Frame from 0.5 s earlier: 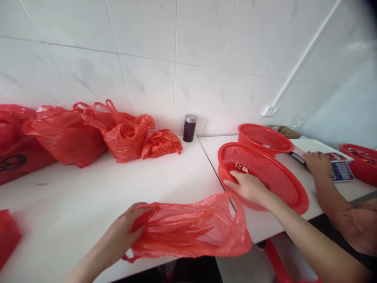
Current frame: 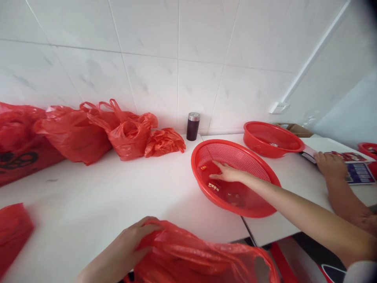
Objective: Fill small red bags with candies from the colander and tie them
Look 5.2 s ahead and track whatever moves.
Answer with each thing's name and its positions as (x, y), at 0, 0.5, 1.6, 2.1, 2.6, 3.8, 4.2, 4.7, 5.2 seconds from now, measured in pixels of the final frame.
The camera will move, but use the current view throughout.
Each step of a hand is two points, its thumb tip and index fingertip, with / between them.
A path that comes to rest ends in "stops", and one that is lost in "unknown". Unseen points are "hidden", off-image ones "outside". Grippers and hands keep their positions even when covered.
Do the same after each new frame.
small red plastic bag: (193, 236) (198, 244) (179, 257) (178, 237) (184, 222) (139, 216) (148, 217) (138, 219) (128, 194)
red plastic colander: (236, 178) (227, 179) stops
handful of wrapped candies: (213, 182) (211, 172) (208, 161) (206, 172) (205, 174) (161, 198) (163, 201) (163, 201) hidden
wrapped candy: (234, 198) (234, 198) (234, 198) (234, 198) (234, 198) hidden (227, 188) hidden hidden
right hand: (212, 178)/(213, 160) (212, 184)/(207, 173) (210, 168)/(205, 164) (206, 179)/(204, 173) (208, 179)/(202, 172) (167, 195)/(159, 182) (232, 195)/(227, 193) (164, 193)/(161, 176) (176, 136)/(175, 128)

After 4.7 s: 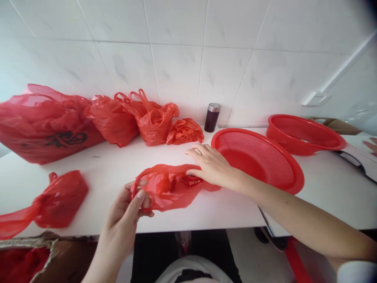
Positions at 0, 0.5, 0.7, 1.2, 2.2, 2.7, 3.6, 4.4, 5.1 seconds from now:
small red plastic bag: (171, 187) (166, 164) (180, 177) (159, 165) (163, 169) (167, 181) (176, 180) (172, 181) (106, 184)
left hand: (145, 192)/(145, 185) (123, 185)/(122, 171) (120, 173)/(120, 174) (116, 128)/(121, 118) (159, 154)/(166, 157) (153, 162)/(159, 165) (156, 171)/(160, 173) (154, 170)/(153, 162) unknown
right hand: (189, 172)/(187, 158) (209, 117)/(207, 111) (191, 95)/(191, 92) (190, 116)/(195, 113) (171, 138)/(164, 138) (183, 154)/(184, 161) (189, 166)/(190, 167) (192, 159)/(198, 163) (201, 138)/(199, 138)

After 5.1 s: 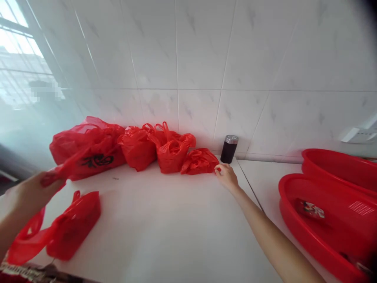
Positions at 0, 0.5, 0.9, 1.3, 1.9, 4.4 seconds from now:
small red plastic bag: (118, 219) (61, 216) stops
small red plastic bag: (205, 160) (220, 154) (217, 200) (210, 202) (212, 205) hidden
right hand: (217, 172)/(216, 171) (227, 155)/(228, 148) (231, 196)/(224, 176) (254, 210)/(240, 199) (246, 196)/(249, 193) unknown

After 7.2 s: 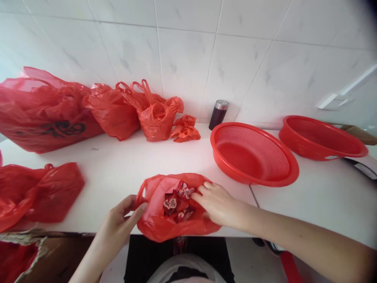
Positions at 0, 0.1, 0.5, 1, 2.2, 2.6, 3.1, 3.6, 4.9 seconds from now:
small red plastic bag: (177, 207) (179, 208) (170, 192) (179, 206) (168, 189) (163, 178) (175, 178) (166, 188) (178, 174)
left hand: (148, 205)/(147, 204) (144, 207)/(142, 215) (83, 161)/(82, 163) (169, 154)/(173, 123) (176, 162)/(176, 159) (161, 132)/(164, 149) (157, 156)/(165, 157) (140, 176)/(140, 189) (158, 171)/(161, 170)
right hand: (205, 206)/(197, 201) (215, 203)/(209, 206) (241, 132)/(231, 131) (200, 134)/(184, 128) (165, 131)/(155, 136) (168, 151)/(172, 152) (173, 142)/(163, 143) (197, 168)/(198, 176) (199, 160)/(196, 162)

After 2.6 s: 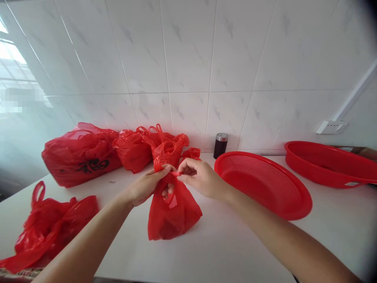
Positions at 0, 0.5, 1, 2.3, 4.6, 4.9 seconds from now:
small red plastic bag: (173, 209) (184, 210) (175, 222) (187, 207) (27, 221) (27, 221)
small red plastic bag: (191, 156) (191, 156) (191, 156) (191, 156) (192, 158) (192, 172)
left hand: (172, 168)/(174, 181) (168, 188)/(175, 188) (153, 207)/(152, 222) (168, 204)/(170, 202) (120, 181)/(119, 178) (177, 186)/(175, 181)
right hand: (177, 183)/(180, 184) (181, 175)/(173, 176) (202, 198)/(205, 208) (206, 191)/(204, 193) (197, 164)/(197, 153) (196, 180)/(194, 179)

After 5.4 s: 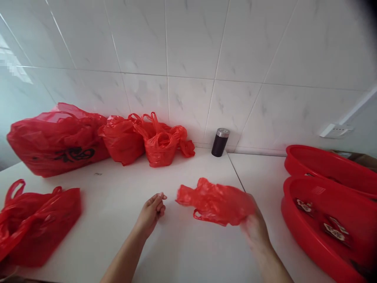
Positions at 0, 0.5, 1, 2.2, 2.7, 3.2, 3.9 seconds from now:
small red plastic bag: (217, 203) (195, 210) (186, 231) (199, 261) hidden hidden (176, 226)
red plastic colander: (333, 226) (333, 226) (333, 226) (353, 243) (272, 214) stops
red and white wrapped candies: (305, 206) (305, 206) (305, 206) (305, 206) (305, 206) (239, 211) (224, 173)
left hand: (165, 194)/(165, 200) (180, 211)/(183, 213) (164, 218)/(165, 216) (155, 251)/(174, 228) unknown
right hand: (239, 200)/(237, 198) (226, 232)/(213, 236) (209, 241)/(205, 245) (286, 224)/(285, 212) (249, 200)/(247, 189) (244, 229)/(232, 213) (226, 183)/(225, 177)

